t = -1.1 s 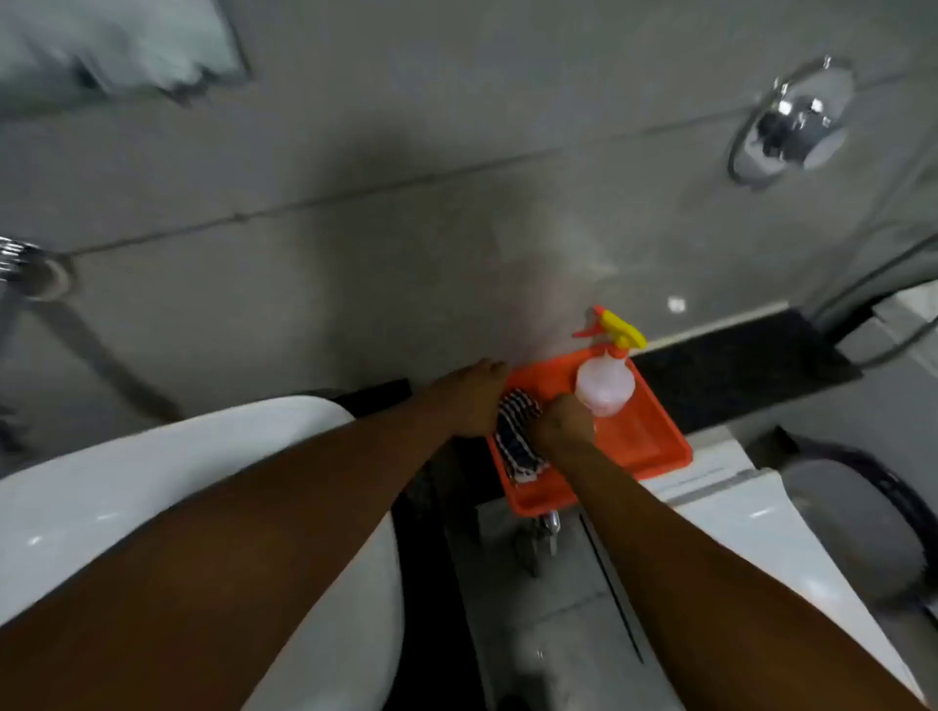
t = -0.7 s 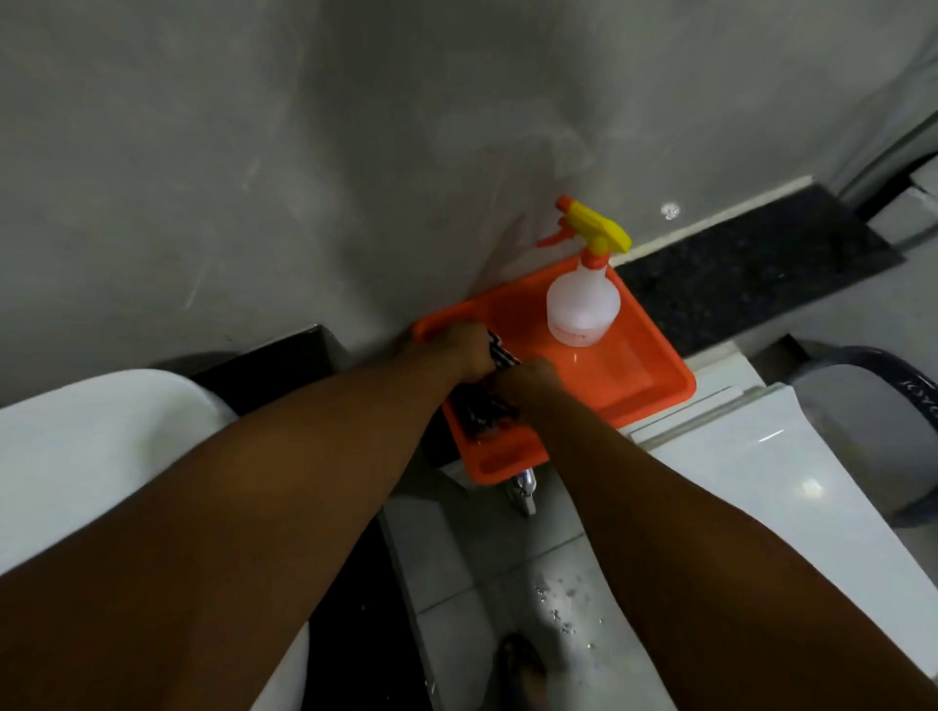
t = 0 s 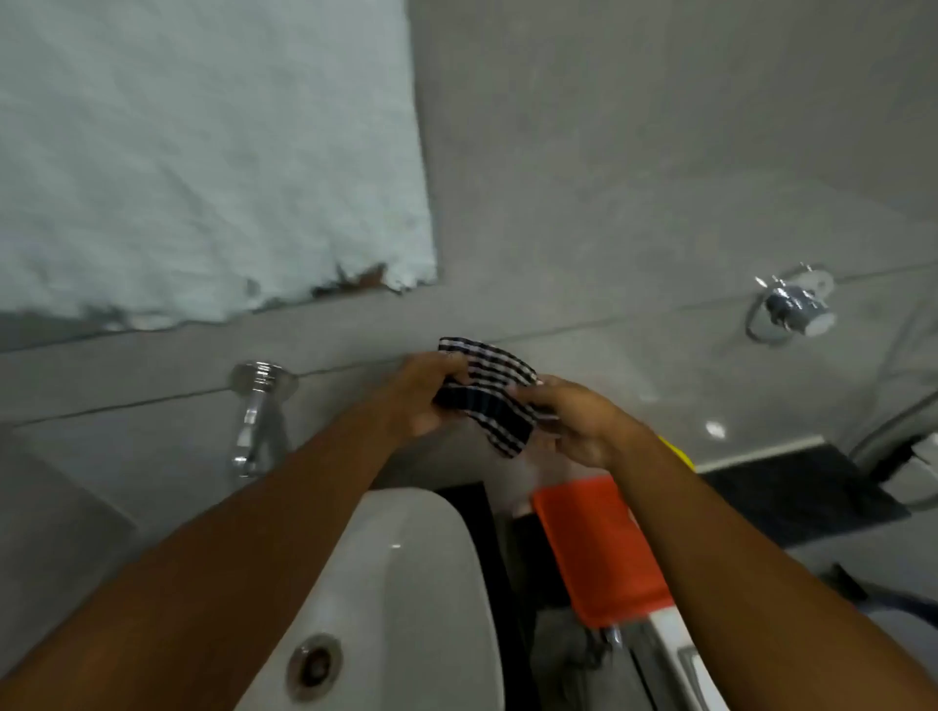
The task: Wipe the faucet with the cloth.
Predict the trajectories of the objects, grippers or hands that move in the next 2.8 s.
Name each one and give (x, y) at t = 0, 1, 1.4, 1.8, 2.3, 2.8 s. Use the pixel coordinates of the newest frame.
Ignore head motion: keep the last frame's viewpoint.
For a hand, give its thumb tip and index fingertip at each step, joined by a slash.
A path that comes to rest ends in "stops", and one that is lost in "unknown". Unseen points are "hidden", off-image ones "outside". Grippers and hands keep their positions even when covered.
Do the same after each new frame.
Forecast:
black and white checked cloth: (490, 393) (270, 401) (265, 405) (252, 469) (273, 414) (270, 538)
left hand: (466, 386)/(484, 378) (270, 378)/(282, 399) (277, 375)/(300, 393) (272, 465)/(254, 465) (282, 378)/(279, 399) (296, 524)/(277, 517)
right hand: (504, 398)/(496, 400) (353, 383)/(331, 330) (341, 387)/(328, 331) (342, 385)/(327, 328) (340, 387)/(324, 328) (263, 455)/(276, 458)

